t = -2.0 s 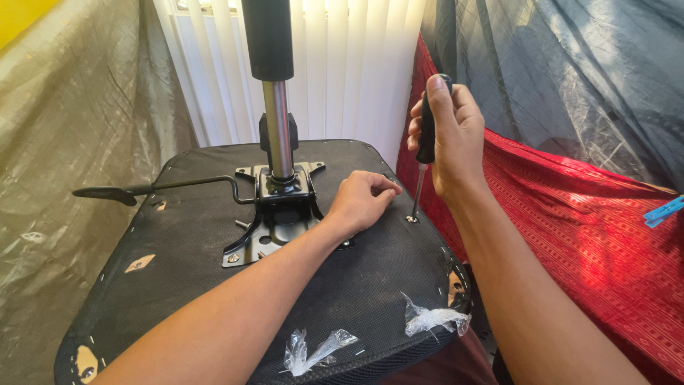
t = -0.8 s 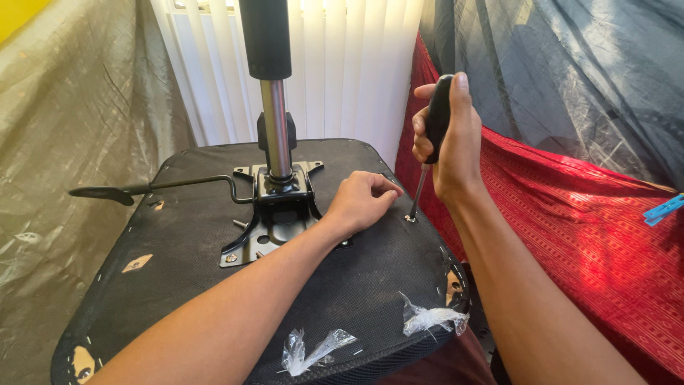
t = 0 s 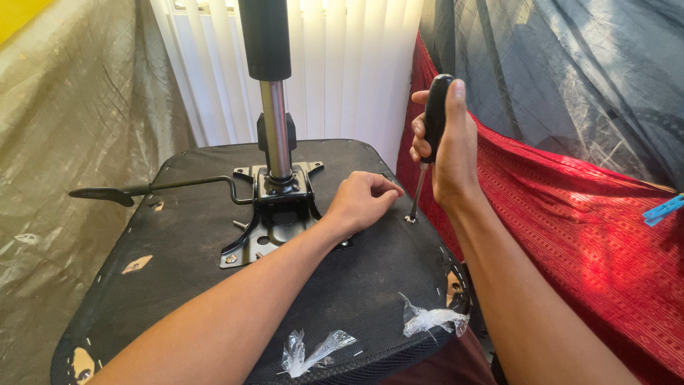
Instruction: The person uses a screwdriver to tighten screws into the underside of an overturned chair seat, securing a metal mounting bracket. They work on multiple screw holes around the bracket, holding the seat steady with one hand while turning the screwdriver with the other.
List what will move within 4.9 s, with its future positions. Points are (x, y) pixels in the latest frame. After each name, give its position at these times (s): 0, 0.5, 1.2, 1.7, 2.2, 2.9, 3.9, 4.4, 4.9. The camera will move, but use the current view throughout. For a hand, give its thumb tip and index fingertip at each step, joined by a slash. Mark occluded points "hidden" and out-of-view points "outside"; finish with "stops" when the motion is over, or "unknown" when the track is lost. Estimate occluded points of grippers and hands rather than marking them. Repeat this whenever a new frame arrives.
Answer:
black-handled screwdriver: (430, 148) (434, 148) (445, 149) (432, 146) (433, 146) (428, 145) stops
left hand: (394, 193)/(397, 192) (399, 191)/(397, 192) (409, 186)/(413, 184) (418, 194)/(420, 186) (421, 200)/(420, 190) (416, 194)/(420, 187) (414, 197)/(422, 192) stops
right hand: (456, 87)/(420, 104) (424, 98)/(439, 106) (432, 112)/(437, 132) (456, 94)/(421, 127) (476, 95)/(424, 140) (463, 89)/(420, 117) (456, 80)/(425, 106) (483, 75)/(424, 109) (437, 81)/(423, 106)

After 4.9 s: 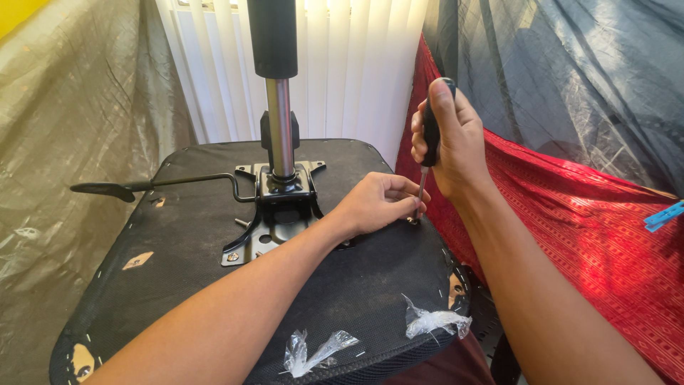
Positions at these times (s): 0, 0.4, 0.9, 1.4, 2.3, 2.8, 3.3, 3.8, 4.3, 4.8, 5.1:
right hand: (443, 83)/(428, 108) (448, 80)/(439, 102) (470, 73)/(426, 106) (439, 85)/(413, 111) (455, 79)/(414, 92) (426, 80)/(416, 100) (440, 78)/(414, 99) (438, 71)/(424, 101) (442, 69)/(440, 105) (449, 63)/(429, 93) (437, 66)/(424, 93)

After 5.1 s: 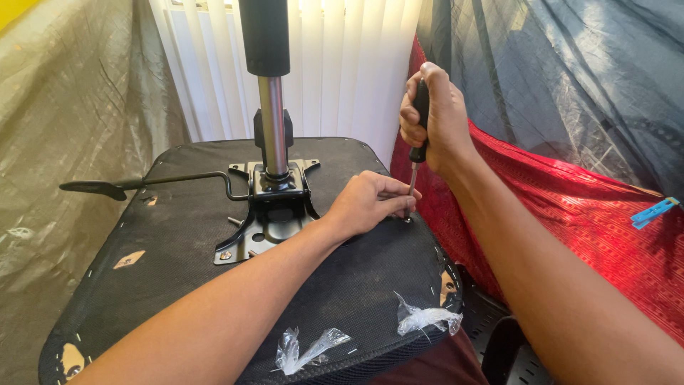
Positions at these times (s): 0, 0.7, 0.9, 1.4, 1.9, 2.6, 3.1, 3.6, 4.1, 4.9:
black-handled screwdriver: (419, 147) (421, 149) (415, 149) (418, 148) (422, 147) (402, 182) (412, 191) (412, 201) (409, 217) (394, 168)
black office chair seat with metal bracket and post: (277, 232) (277, 232) (277, 232) (277, 232) (277, 232) (285, 234) (276, 234) (262, 236) (240, 235) (260, 231)
silver screw: (407, 219) (407, 221) (404, 222) (403, 221) (397, 221) (361, 280) stops
left hand: (410, 200)/(416, 196) (410, 201)/(416, 198) (410, 201)/(417, 199) (409, 203)/(418, 201) (411, 202)/(417, 200) (374, 187)/(378, 186) (141, 218)/(124, 200) (142, 199)/(132, 182) (141, 180)/(146, 165) (145, 191)/(104, 207)
right hand: (429, 66)/(416, 93) (417, 68)/(417, 99) (416, 65)/(409, 99) (415, 69)/(415, 95) (418, 72)/(422, 97) (369, 179)/(389, 167) (363, 179)/(394, 179) (368, 188)/(390, 202) (366, 206)/(392, 194) (355, 169)/(381, 150)

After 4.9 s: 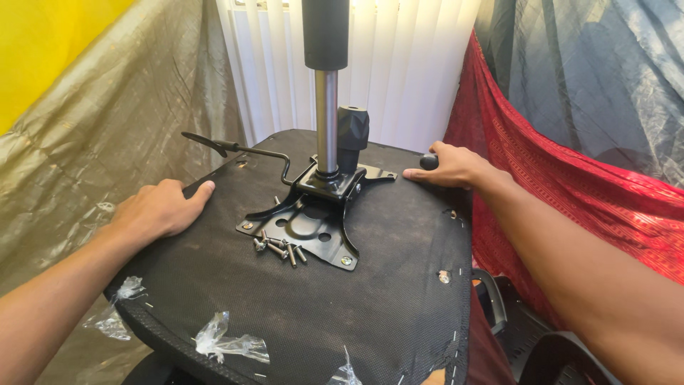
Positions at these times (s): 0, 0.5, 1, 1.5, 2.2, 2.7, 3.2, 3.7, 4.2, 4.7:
black-handled screwdriver: (449, 178) (468, 204) (472, 210) (469, 207) (467, 205) (468, 207) (469, 208) (472, 208) (458, 200) (475, 207)
black office chair seat with metal bracket and post: (306, 231) (285, 235) (288, 234) (289, 230) (289, 230) (290, 231) (291, 231) (293, 227) (288, 235) (289, 234)
silver screw: (292, 256) (292, 256) (292, 256) (292, 256) (275, 256) (284, 251) (358, 206) (409, 189) (438, 219) (441, 224)
left hand: (209, 186)/(177, 198) (202, 180)/(184, 182) (227, 210)/(233, 206) (252, 233)/(263, 223) (257, 258)/(256, 248) (262, 255)/(257, 245) (336, 206)/(347, 203) (403, 188)/(409, 177) (429, 217)/(435, 203) (433, 221)/(437, 212)
right hand: (405, 177)/(436, 157) (396, 194)/(437, 182) (397, 189)/(432, 187) (411, 180)/(431, 180) (414, 177)/(432, 178) (416, 178)/(433, 177) (419, 180)/(435, 179) (422, 180)/(439, 175) (423, 172)/(440, 176) (474, 132)/(441, 176)

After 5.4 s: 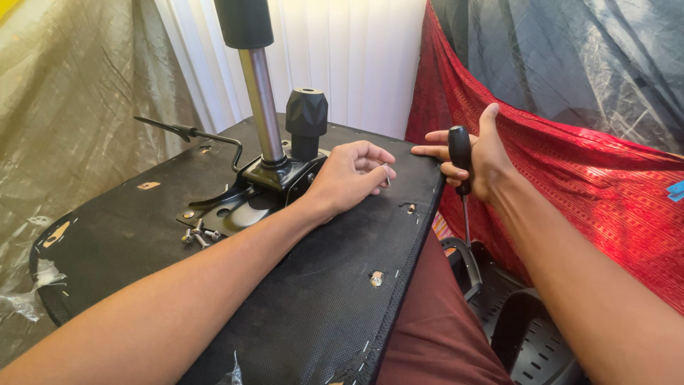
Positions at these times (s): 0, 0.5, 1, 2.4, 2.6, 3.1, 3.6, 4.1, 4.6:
black-handled screwdriver: (463, 182) (453, 170) (445, 174) (436, 164) (422, 149) (425, 178) (418, 187) (427, 208) (419, 201)
silver screw: (387, 176) (390, 177) (401, 207) (358, 270) (378, 246) (378, 225) (408, 250) (414, 241) (411, 236)
left hand: (387, 167)/(391, 161) (390, 173)/(394, 164) (405, 201)/(409, 196) (362, 275)/(362, 263) (381, 245)/(375, 235) (382, 226)/(370, 216) (404, 249)/(415, 234) (409, 242)/(418, 227) (408, 232)/(414, 222)
right hand: (499, 102)/(430, 141) (408, 163)/(432, 155) (405, 171)/(426, 157) (397, 152)/(429, 146) (387, 142)/(419, 131) (385, 163)/(426, 160) (376, 164)/(407, 160) (383, 166)/(402, 185) (376, 170)/(397, 184)

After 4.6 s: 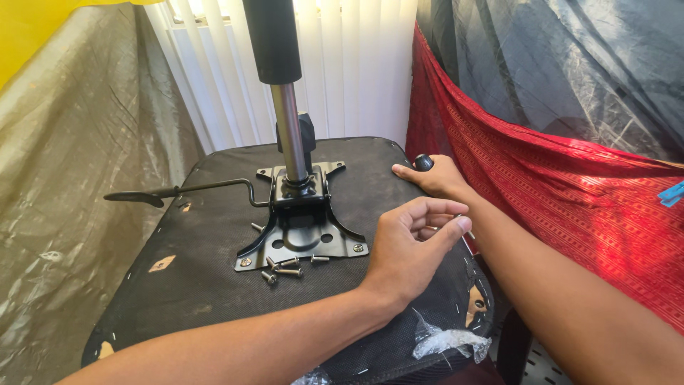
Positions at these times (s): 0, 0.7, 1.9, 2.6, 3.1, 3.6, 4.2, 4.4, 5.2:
black-handled screwdriver: (440, 196) (443, 190) (447, 199) (447, 196) (445, 196) (444, 195) (444, 194) (443, 195) (450, 160)
silver screw: (465, 227) (470, 243) (479, 296) (481, 288) (482, 283) (480, 284) (481, 287) (474, 295) (473, 291)
left hand: (466, 223)/(465, 214) (469, 240)/(467, 228) (480, 295)/(484, 282) (480, 292)/(476, 278) (481, 296)/(482, 280) (481, 296)/(479, 282) (478, 305)/(495, 287) (480, 292)/(493, 282) (471, 285)/(485, 263)
right hand: (396, 171)/(417, 182) (398, 163)/(424, 175) (396, 164)/(421, 176) (396, 164)/(422, 177) (394, 163)/(418, 180) (395, 164)/(415, 181) (395, 164)/(414, 182) (393, 164)/(415, 182) (397, 108)/(413, 131)

